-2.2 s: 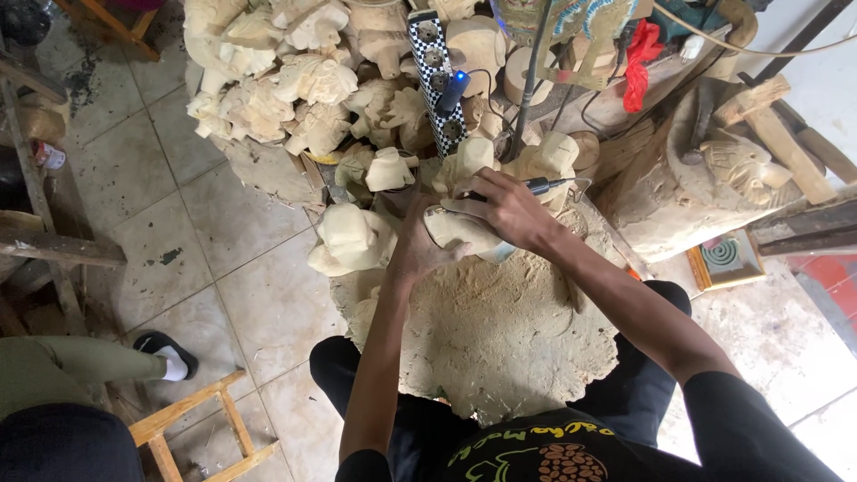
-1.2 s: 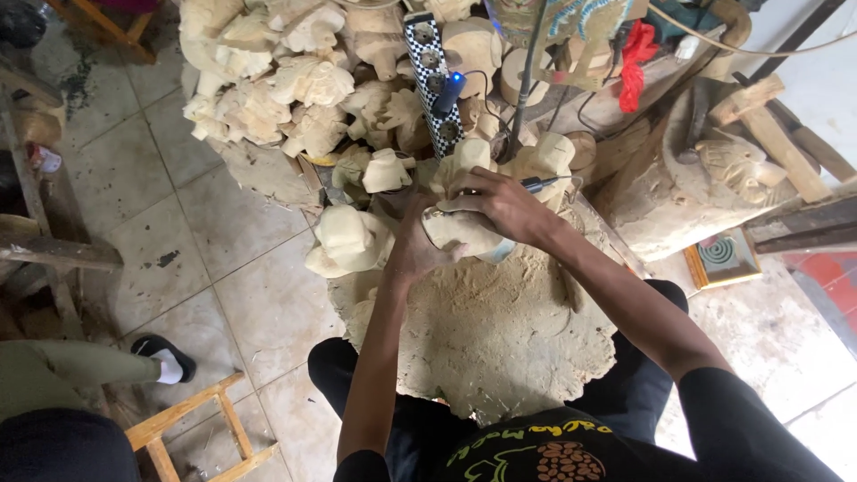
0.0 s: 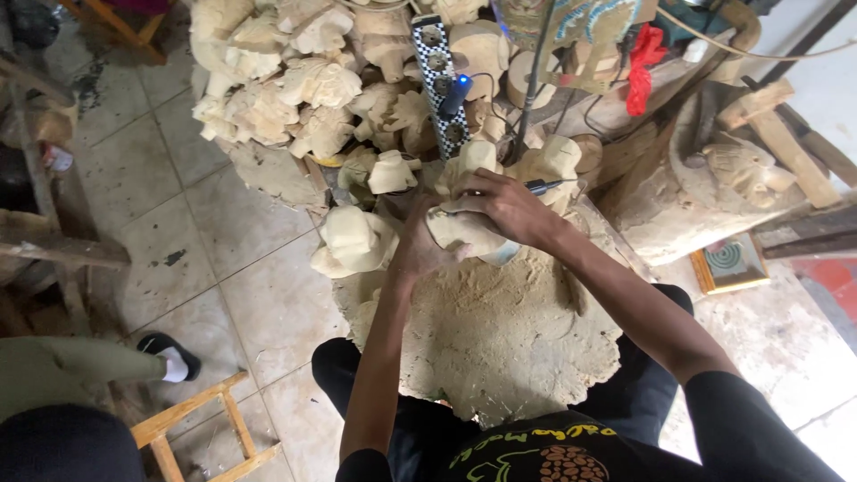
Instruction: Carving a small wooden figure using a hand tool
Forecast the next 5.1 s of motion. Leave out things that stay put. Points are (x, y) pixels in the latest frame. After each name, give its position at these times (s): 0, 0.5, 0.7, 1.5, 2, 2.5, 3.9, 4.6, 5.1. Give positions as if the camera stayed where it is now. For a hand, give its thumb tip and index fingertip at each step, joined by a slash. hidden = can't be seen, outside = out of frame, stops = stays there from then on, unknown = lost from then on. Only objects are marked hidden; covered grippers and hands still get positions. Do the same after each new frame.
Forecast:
right hand: (453, 218)/(456, 215) (450, 219)/(453, 216) (452, 217)/(452, 213) (466, 223)/(456, 221) (463, 230)/(459, 227) (461, 224)/(460, 221) (465, 229)/(462, 225) (475, 231)/(464, 227) (476, 230)/(465, 228)

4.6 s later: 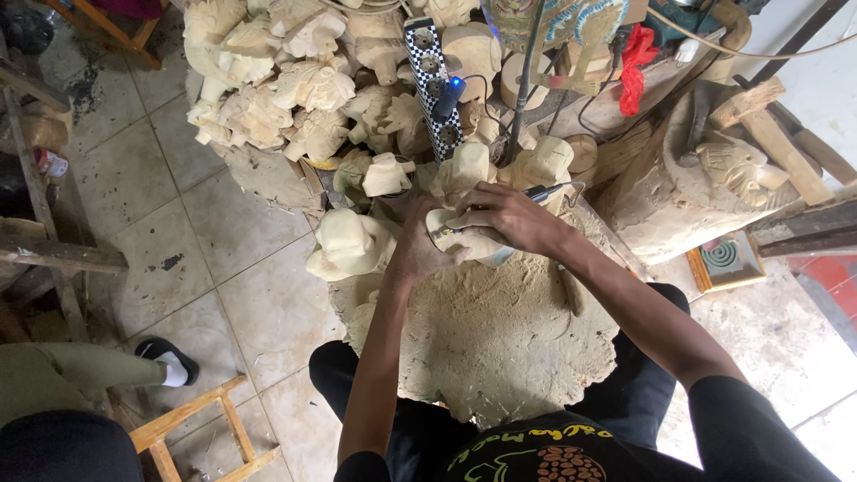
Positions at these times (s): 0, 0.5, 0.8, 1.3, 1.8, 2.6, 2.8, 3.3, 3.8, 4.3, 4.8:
right hand: (471, 232)/(459, 228) (472, 231)/(461, 229) (458, 217)/(448, 213) (452, 227)/(446, 221) (453, 224)/(451, 218) (457, 223)/(456, 219) (457, 223)/(455, 217) (451, 221)/(452, 215) (461, 224)/(457, 219) (454, 216)/(454, 210) (462, 225)/(458, 221)

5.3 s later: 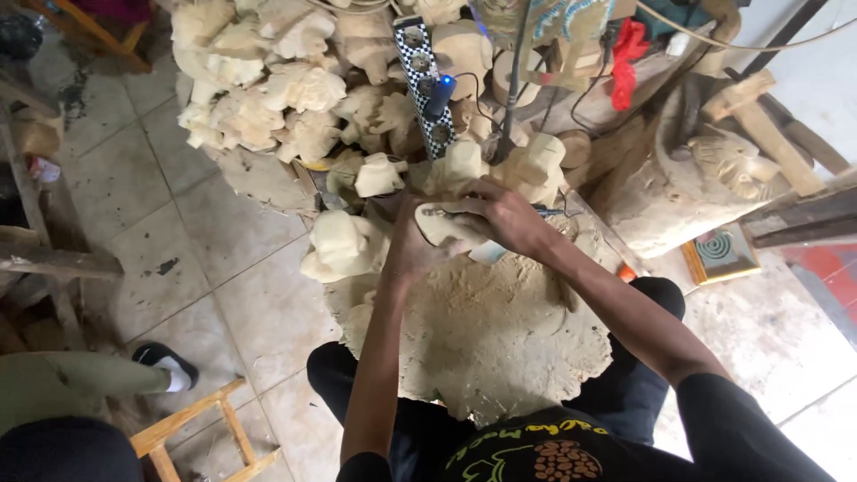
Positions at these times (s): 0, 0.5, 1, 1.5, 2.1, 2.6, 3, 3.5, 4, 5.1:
left hand: (467, 248)/(436, 206) (464, 249)/(437, 211) (463, 245)/(435, 207) (460, 244)/(432, 209) (459, 242)/(428, 211) (469, 235)/(439, 203) (466, 243)/(437, 208) (464, 247)/(432, 211) (464, 242)/(435, 208) (468, 248)/(448, 223)
right hand: (451, 220)/(451, 212) (457, 222)/(452, 214) (458, 229)/(456, 216) (464, 217)/(455, 210) (458, 223)/(457, 217) (456, 227)/(453, 218) (455, 229)/(451, 222) (455, 225)/(447, 217) (457, 228)/(448, 220) (473, 227)/(469, 215)

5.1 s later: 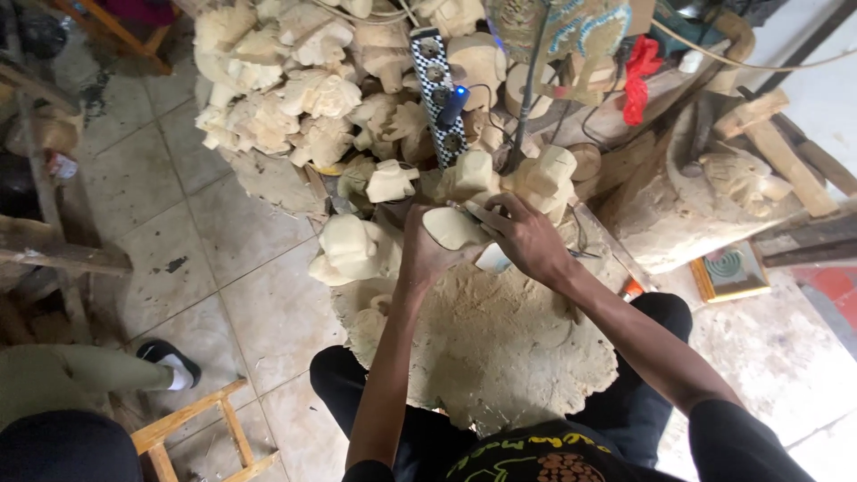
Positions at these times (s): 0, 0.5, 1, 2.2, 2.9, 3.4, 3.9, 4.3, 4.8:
pale wooden figure: (454, 228) (458, 223) (472, 222) (429, 214) (431, 215) (429, 214) (430, 216) (433, 218) (438, 233)
pen-style rotary carving tool: (506, 225) (513, 232) (519, 246) (501, 224) (495, 238) (492, 244) (488, 250) (482, 251) (501, 229)
left hand: (477, 250)/(459, 226) (489, 250)/(456, 210) (495, 253)/(449, 213) (457, 236)/(397, 218) (461, 239)/(398, 218) (459, 238)/(397, 223) (458, 245)/(397, 224) (458, 256)/(410, 231) (456, 266)/(408, 226)
right hand: (483, 230)/(479, 218) (498, 232)/(489, 221) (503, 248)/(495, 239) (491, 228)/(484, 217) (485, 243)/(475, 234) (481, 254)/(475, 244) (479, 259)/(474, 253) (476, 265)/(467, 256) (492, 233)/(481, 216)

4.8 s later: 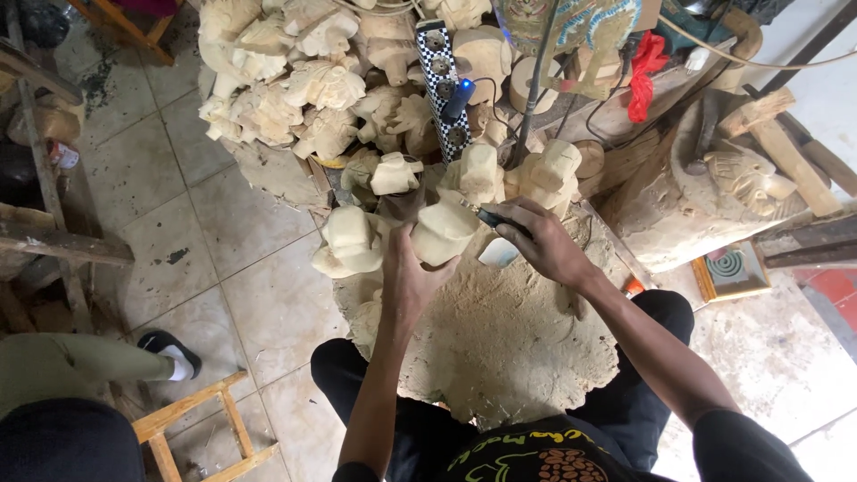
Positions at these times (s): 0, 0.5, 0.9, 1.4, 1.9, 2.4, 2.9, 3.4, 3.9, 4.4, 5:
pale wooden figure: (443, 229) (454, 222) (453, 222) (456, 231) (456, 224) stops
left hand: (460, 262)/(413, 222) (465, 252)/(431, 205) (465, 248)/(434, 206) (468, 252)/(441, 211) (475, 240)/(440, 195) (479, 236)/(444, 179) stops
right hand: (497, 230)/(487, 213) (496, 232)/(489, 214) (496, 227)/(488, 213) (493, 229)/(484, 210) (489, 235)/(485, 219) (491, 227)/(487, 218) (490, 230)/(486, 224) (492, 228)/(485, 217) (487, 225)/(482, 218) (485, 220)/(480, 213) (486, 215)/(478, 206)

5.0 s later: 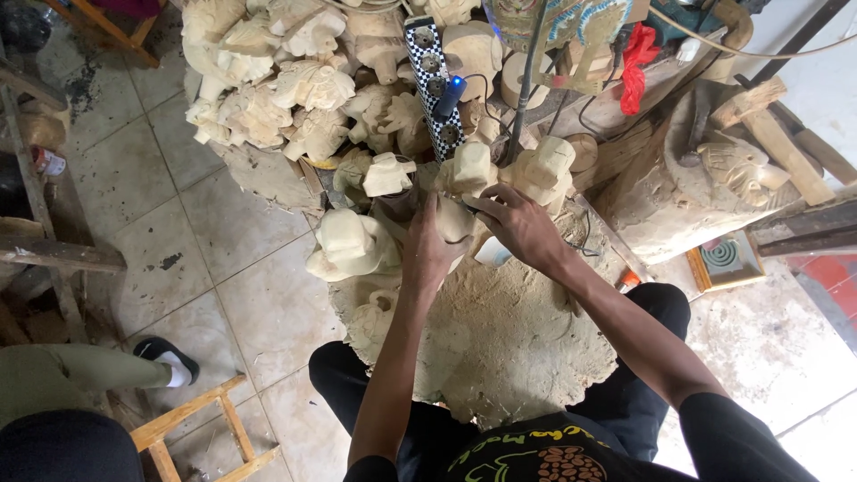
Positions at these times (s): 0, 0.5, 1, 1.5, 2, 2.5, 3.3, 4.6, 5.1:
pen-style rotary carving tool: (497, 217) (497, 221) (499, 227) (500, 233) (498, 238) (498, 233) (502, 230) (496, 236) (498, 236)
right hand: (481, 217)/(472, 208) (482, 223)/(477, 217) (482, 228)/(476, 219) (484, 234)/(477, 226) (482, 241)/(475, 235) (481, 235)/(474, 227) (491, 232)/(484, 221) (485, 242)/(477, 228) (486, 241)/(479, 228)

